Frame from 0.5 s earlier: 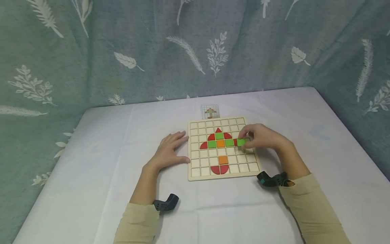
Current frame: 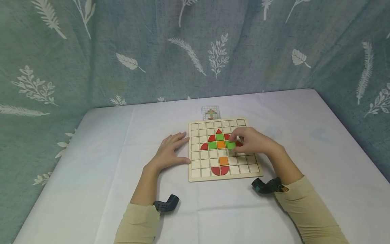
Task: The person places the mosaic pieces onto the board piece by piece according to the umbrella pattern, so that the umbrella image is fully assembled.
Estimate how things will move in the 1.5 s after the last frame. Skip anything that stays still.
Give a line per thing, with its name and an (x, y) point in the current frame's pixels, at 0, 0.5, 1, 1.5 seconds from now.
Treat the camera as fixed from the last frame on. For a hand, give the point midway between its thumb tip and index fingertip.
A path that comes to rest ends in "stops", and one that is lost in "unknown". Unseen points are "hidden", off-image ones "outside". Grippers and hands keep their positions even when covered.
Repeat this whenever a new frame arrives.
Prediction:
green square mosaic tile: (231, 146) (223, 150) stops
right hand: (223, 147) (215, 152) stops

